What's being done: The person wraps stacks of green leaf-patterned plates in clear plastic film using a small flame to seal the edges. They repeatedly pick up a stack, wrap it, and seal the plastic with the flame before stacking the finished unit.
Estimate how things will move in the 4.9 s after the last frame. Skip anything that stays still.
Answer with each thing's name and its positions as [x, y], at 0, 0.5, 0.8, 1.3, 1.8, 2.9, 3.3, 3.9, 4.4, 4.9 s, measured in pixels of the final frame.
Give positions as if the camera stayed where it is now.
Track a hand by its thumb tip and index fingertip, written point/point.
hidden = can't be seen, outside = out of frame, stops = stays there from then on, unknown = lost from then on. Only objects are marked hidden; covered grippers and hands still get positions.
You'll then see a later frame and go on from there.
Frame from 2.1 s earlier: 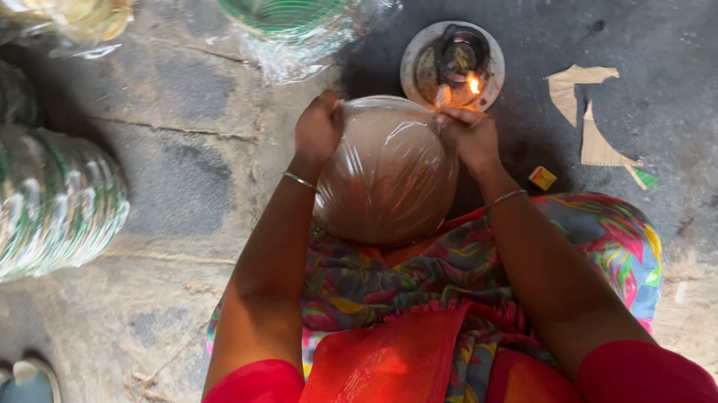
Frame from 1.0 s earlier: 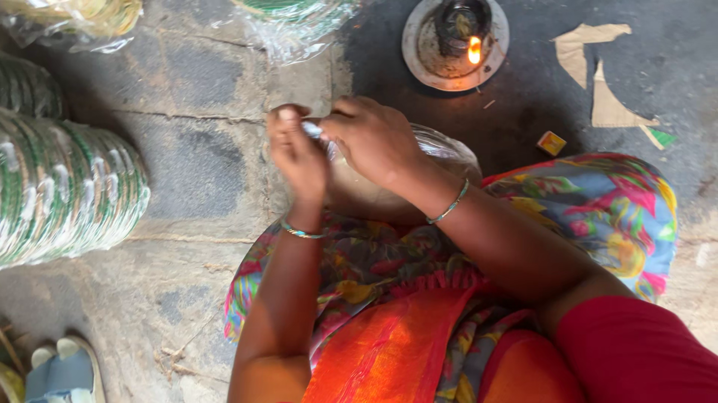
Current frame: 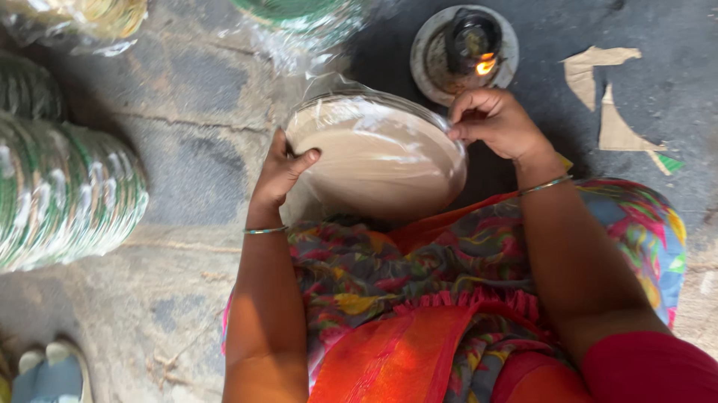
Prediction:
stack of green leaf-patterned plates in clear plastic: [377, 158] [339, 132] [347, 131] [397, 209] [394, 156] [400, 186] [432, 158] [364, 149] [197, 192] [166, 205]
left hand: [321, 151]/[305, 125] [330, 204]/[301, 156] [311, 201]/[300, 205] [207, 147]/[201, 131] [316, 119]/[311, 115] [407, 120]/[408, 109] [355, 115]/[370, 120] [327, 151]/[290, 110] [256, 232]/[246, 212] [246, 105]/[207, 65]
right hand: [455, 127]/[458, 117] [421, 141]/[425, 136] [433, 165]/[436, 167] [457, 69]/[451, 64] [455, 90]/[458, 88] [423, 116]/[417, 112] [486, 79]/[487, 78] [453, 118]/[443, 103] [354, 171]/[356, 148] [309, 196]/[304, 183]

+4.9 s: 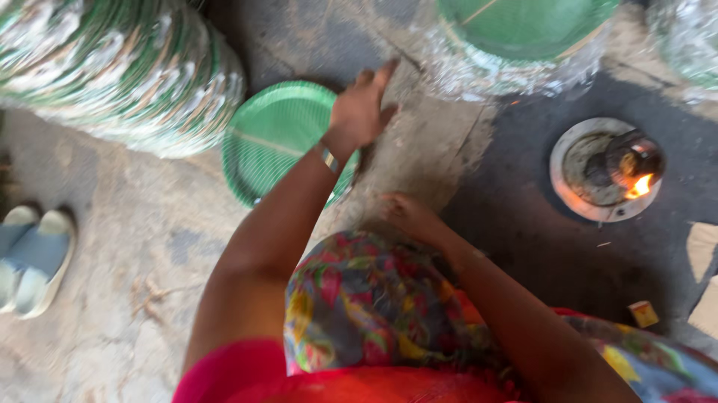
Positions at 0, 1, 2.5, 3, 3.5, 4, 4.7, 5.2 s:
stack of green leaf-patterned plates in clear plastic: [527, 17] [478, 117] [471, 239] [458, 240] [444, 239] [481, 162] stops
left hand: [396, 110]/[391, 59] outside [473, 135]/[484, 119] [433, 178]/[442, 157] [377, 166]/[370, 166] [345, 109]/[356, 110] [422, 168]/[367, 159] [427, 197]/[392, 201]
right hand: [382, 214]/[381, 198] [570, 173]/[562, 150] [471, 277]/[510, 240] [521, 257]/[538, 256] [531, 259]/[537, 259] [588, 186]/[615, 178] [509, 209]/[556, 207] [485, 239]/[486, 236]

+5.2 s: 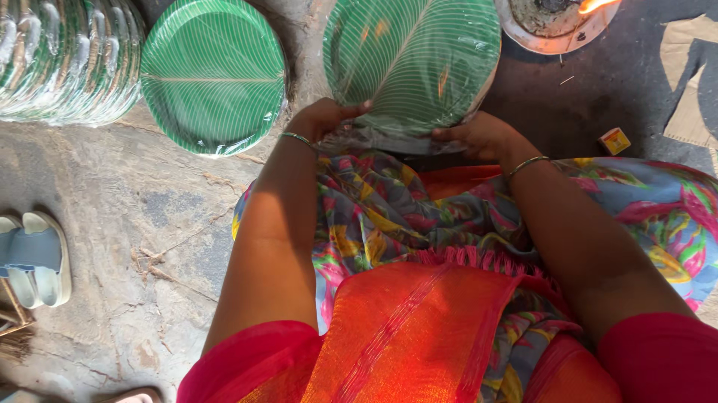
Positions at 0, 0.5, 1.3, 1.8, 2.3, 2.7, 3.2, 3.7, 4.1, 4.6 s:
stack of green leaf-patterned plates in clear plastic: [412, 54] [418, 20] outside [450, 101] [489, 107] [459, 100] [464, 130] [480, 104] [447, 81] [414, 46]
left hand: [367, 108]/[339, 126] [368, 78]/[372, 77] outside [404, 20]/[403, 9] [474, 10]/[464, 11] outside [407, 17]/[410, 29] [416, 112]/[397, 97] [387, 61]/[362, 71] [393, 132]/[387, 87]
right hand: [435, 131]/[437, 130] [489, 66]/[494, 73] [486, 24]/[472, 17] [503, 59]/[525, 60] [566, 45]/[584, 43] [522, 76]/[527, 56] [423, 55]/[419, 45] [565, 35]/[561, 38] [544, 45]/[546, 41] [512, 56]/[500, 61]

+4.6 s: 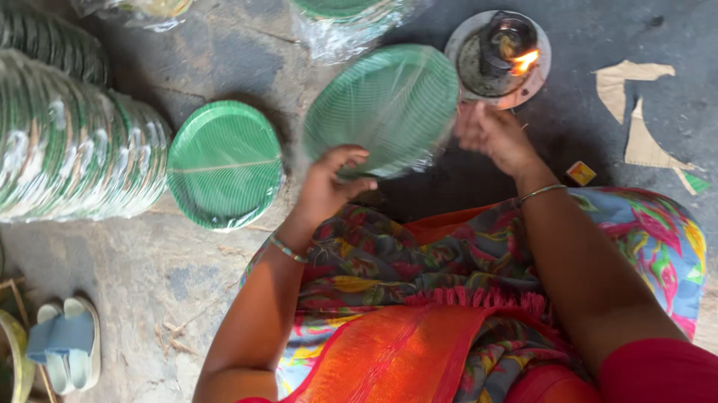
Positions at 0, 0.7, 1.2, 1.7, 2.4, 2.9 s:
stack of green leaf-patterned plates in clear plastic: [383, 111] [391, 127] [386, 26] [430, 139] [413, 148] [444, 162]
left hand: [372, 189]/[361, 150] [334, 182]/[331, 173] [294, 73]/[293, 66] [360, 99]/[359, 99] [351, 78]/[353, 72] [398, 76]/[388, 79]
right hand: [474, 107]/[466, 110] [501, 146]/[497, 145] [494, 79]/[486, 87] [506, 89]/[504, 86] [465, 119]/[455, 109] [477, 104]/[479, 99]

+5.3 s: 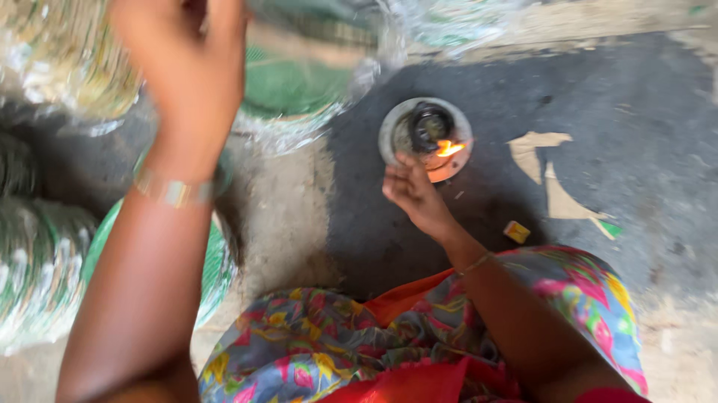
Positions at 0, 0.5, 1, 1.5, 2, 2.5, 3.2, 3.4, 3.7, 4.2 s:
stack of green leaf-patterned plates in clear plastic: [309, 34] [306, 281] [301, 206] [311, 212] [313, 243] [299, 143] [390, 222] [394, 224] [357, 240] [366, 263]
left hand: outside [146, 201]/[172, 167] [249, 308]/[248, 307] [288, 277]/[273, 283] [250, 288]/[249, 279] [220, 197]/[221, 195] [340, 158]/[335, 162] [343, 162]/[336, 167] [298, 171]/[297, 173] [249, 198]/[277, 200]
right hand: [385, 194]/[394, 159] [413, 188]/[418, 188] [397, 267]/[410, 256] [367, 247]/[371, 248] [420, 231]/[419, 223] [391, 174]/[383, 180] [438, 165]/[442, 159] [441, 165]/[450, 160] [400, 208]/[393, 190] [320, 224]/[315, 221]

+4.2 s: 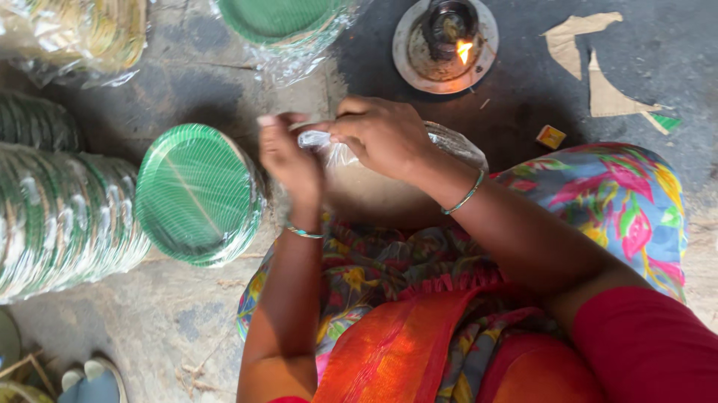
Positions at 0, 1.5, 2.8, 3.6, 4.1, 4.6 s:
stack of green leaf-patterned plates in clear plastic: [398, 177] [344, 129] [318, 46] [424, 125] [394, 145] [413, 123]
left hand: [269, 122]/[300, 123] [324, 191]/[287, 156] [239, 99]/[239, 98] [341, 103]/[341, 107] [346, 95]/[351, 88] [353, 91]/[348, 85]
right hand: [346, 141]/[340, 138] [410, 139]/[415, 120] [432, 58]/[420, 55] [474, 44]/[485, 36] [405, 102]/[400, 88] [453, 21]/[444, 24]

